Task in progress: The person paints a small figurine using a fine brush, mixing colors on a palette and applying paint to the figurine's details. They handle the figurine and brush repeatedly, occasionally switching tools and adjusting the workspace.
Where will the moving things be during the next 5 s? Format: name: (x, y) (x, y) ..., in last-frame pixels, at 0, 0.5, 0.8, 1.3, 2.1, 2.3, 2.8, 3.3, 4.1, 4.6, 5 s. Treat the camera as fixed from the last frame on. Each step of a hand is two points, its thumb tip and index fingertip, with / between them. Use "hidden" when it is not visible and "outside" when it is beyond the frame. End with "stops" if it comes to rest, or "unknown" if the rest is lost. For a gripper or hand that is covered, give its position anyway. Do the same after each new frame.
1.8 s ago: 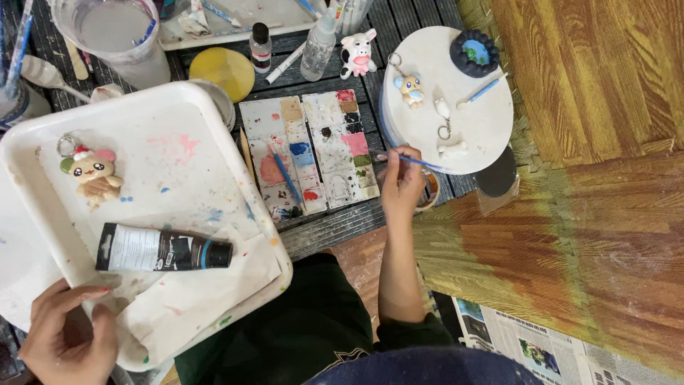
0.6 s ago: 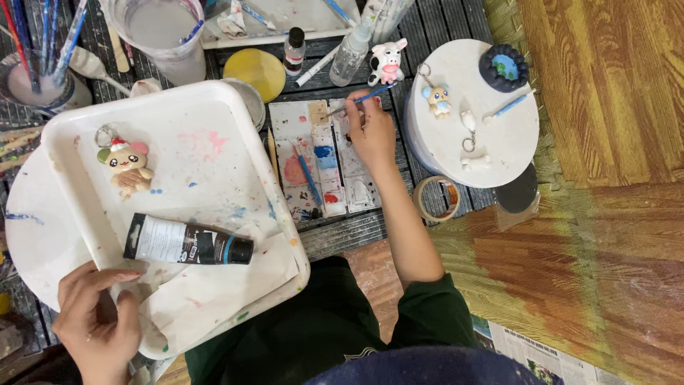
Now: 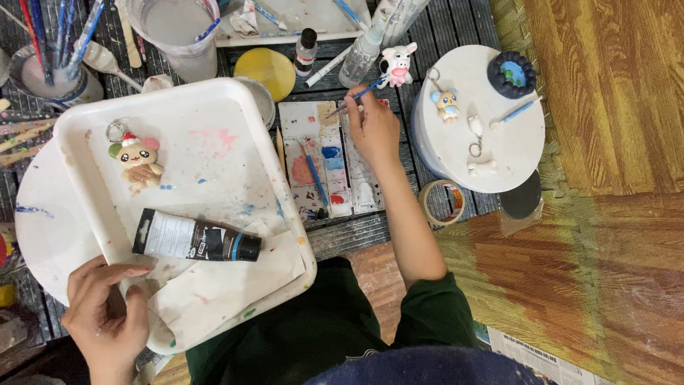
blue-handled paintbrush: (358, 95) (337, 84) (344, 84) (339, 90) (363, 99) (354, 99) (351, 98) (352, 102) (342, 104) (352, 107) (333, 116)
paint palette: (331, 159) (331, 159) (333, 169) (332, 173) stops
right hand: (347, 101)/(351, 99) (330, 94)/(336, 92) (334, 95)/(339, 94) (331, 103)/(335, 101) (353, 101)/(351, 103) (343, 108)/(346, 104) (339, 109)/(340, 111) (336, 112)/(337, 109) (331, 113)/(333, 110) (338, 114)/(342, 112) (322, 124)/(328, 119)

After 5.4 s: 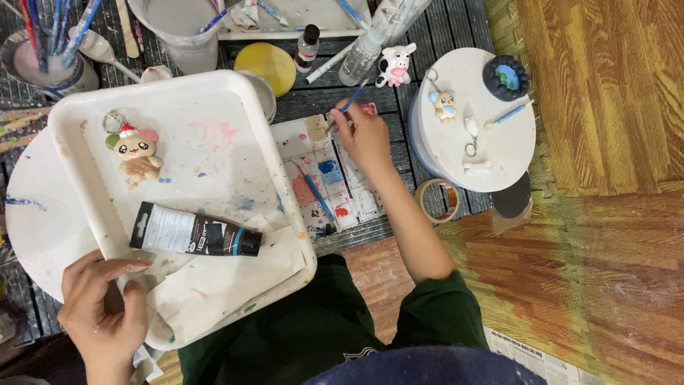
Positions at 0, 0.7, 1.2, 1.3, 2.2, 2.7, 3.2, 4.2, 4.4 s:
blue-handled paintbrush: (347, 106) (353, 121) (367, 130) (374, 123) (375, 111) (364, 122) (230, 143) (195, 126) (192, 132)
white plastic tray: (182, 205) (183, 206) (182, 206) (182, 206) (179, 208) (182, 208) (196, 214) (186, 211) (186, 211)
left hand: (129, 288)/(140, 270) (130, 288)/(139, 272) (130, 288)/(139, 272) (130, 288)/(140, 272) (128, 290)/(138, 273) (136, 289)/(143, 274) (149, 294)/(151, 276) stops
right hand: (334, 113)/(340, 111) (340, 126)/(343, 121) (350, 136)/(349, 132) (356, 128)/(357, 125) (359, 116)/(360, 116) (350, 126)/(344, 134) (205, 164)/(210, 161) (169, 151)/(180, 150) (166, 157)/(176, 154)

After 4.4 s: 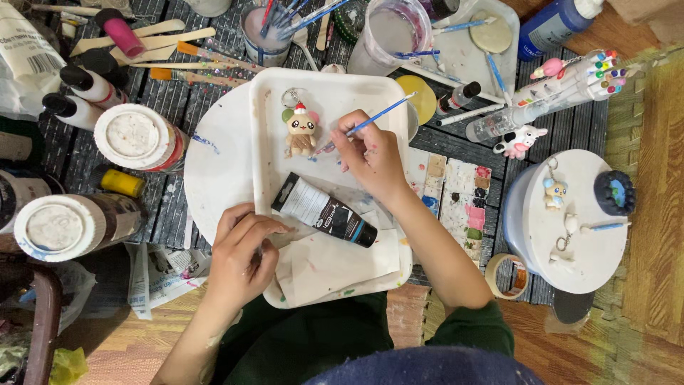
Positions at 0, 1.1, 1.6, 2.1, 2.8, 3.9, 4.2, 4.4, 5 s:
blue-handled paintbrush: (366, 123) (371, 121) (371, 122) (387, 124) (456, 193) (408, 85) (285, 3) outside (327, 10)
white plastic tray: (330, 186) (328, 185) (328, 186) (330, 186) (334, 196) (335, 208) (331, 206) (328, 203) (272, 179)
left hand: (265, 242)/(279, 226) (264, 243)/(278, 227) (265, 243)/(279, 226) (265, 243)/(280, 227) (264, 240)/(272, 226) (262, 243)/(273, 229) (259, 243)/(271, 231) (257, 242)/(267, 228) (197, 217)/(203, 206)
right hand: (335, 135)/(341, 135) (336, 131)/(341, 136) (339, 130)/(345, 136) (358, 126)/(361, 133) (453, 188)/(443, 187) (381, 93)/(383, 88) (272, 25)/(283, 15) (266, 19)/outside (524, 245)/(530, 241)

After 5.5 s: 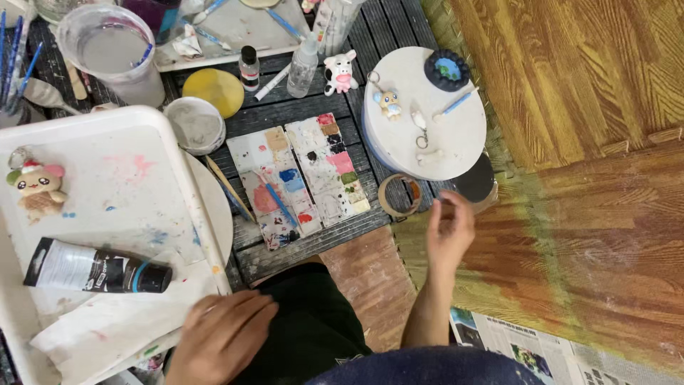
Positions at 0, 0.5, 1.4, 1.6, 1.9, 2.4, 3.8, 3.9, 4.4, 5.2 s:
white plastic tray: (96, 251) (96, 251) (96, 251) (96, 251) (96, 251) (96, 251) (100, 249) (102, 249) (166, 229) (204, 222)
blue sculpting tool with white tips: (279, 202) (272, 197) (252, 235) (232, 253) (196, 301) (103, 177) (161, 202) stops
left hand: (249, 328)/(255, 312) (209, 350)/(199, 344) (135, 368)/(128, 365) (128, 366)/(113, 360) (120, 345)/(97, 329) outside (48, 355)/(44, 339) (57, 351)/(43, 339) (140, 352)/(127, 362) (75, 379)/(29, 364)
right hand: (433, 205)/(439, 197) (278, 211)/(288, 200) (262, 246)/(263, 230) (245, 263)/(244, 247) (220, 299)/(214, 286) (141, 182)/(141, 165) (232, 261)/(243, 255) (233, 256)/(248, 251) (253, 240)/(253, 215) (264, 240)/(262, 217)

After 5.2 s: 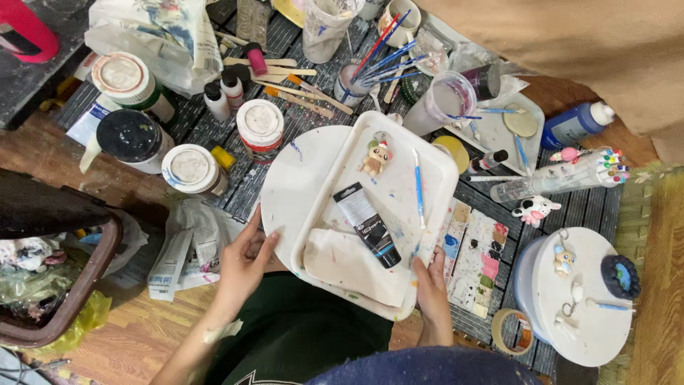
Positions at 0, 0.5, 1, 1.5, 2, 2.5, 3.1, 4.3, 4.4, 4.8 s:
white plastic tray: (376, 214) (374, 208) (390, 205) (390, 201) (389, 203) (380, 204) (377, 198) (339, 178) stops
bunch of thin blue and metal tools: hidden hidden hidden hidden (247, 196) (252, 201) (333, 191) (385, 224) (379, 221) (379, 218)
left hand: (273, 237)/(261, 206) (260, 204)/(253, 186) (288, 185)/(280, 161) (261, 185)/(259, 171) (249, 205)/(241, 193) (251, 206)/(244, 198) (330, 198)/(325, 186) (356, 242)/(352, 233) (339, 237)/(334, 230) (333, 236)/(327, 225)
right hand: (416, 258)/(424, 243) (413, 254)/(423, 241) (414, 254)/(428, 240) (415, 251)/(430, 236) (417, 253)/(432, 241) (380, 251)/(397, 239) (401, 258)/(405, 228) (398, 240)/(401, 234) (387, 235)/(389, 229) (382, 240)/(396, 223)

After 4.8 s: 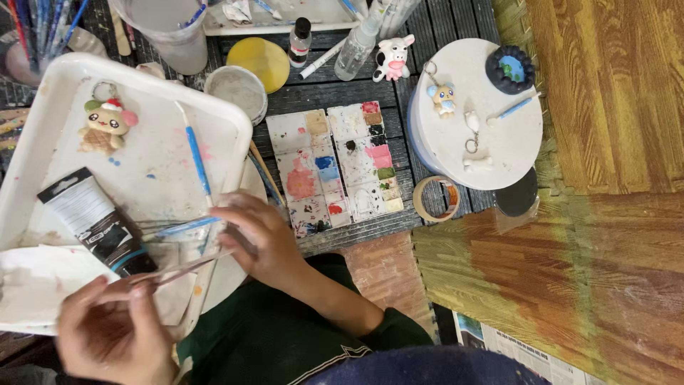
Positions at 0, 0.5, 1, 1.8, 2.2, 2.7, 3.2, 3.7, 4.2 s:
thin pale pink detail brush: (171, 275) (320, 245) (343, 188) (341, 192) (342, 197) (343, 204) (339, 204) stops
left hand: (142, 290)/(117, 289) (304, 259)/(294, 245) (310, 242)/(292, 207) (309, 240)/(298, 211) (307, 241)/(300, 218) stops
right hand: (219, 241)/(217, 215) (314, 246)/(311, 238) (333, 193)/(335, 186) (325, 192)/(329, 188) (329, 200)/(330, 194) (329, 197)/(330, 198) (328, 202)/(329, 196) (317, 193)/(328, 198) (324, 197)/(333, 194)

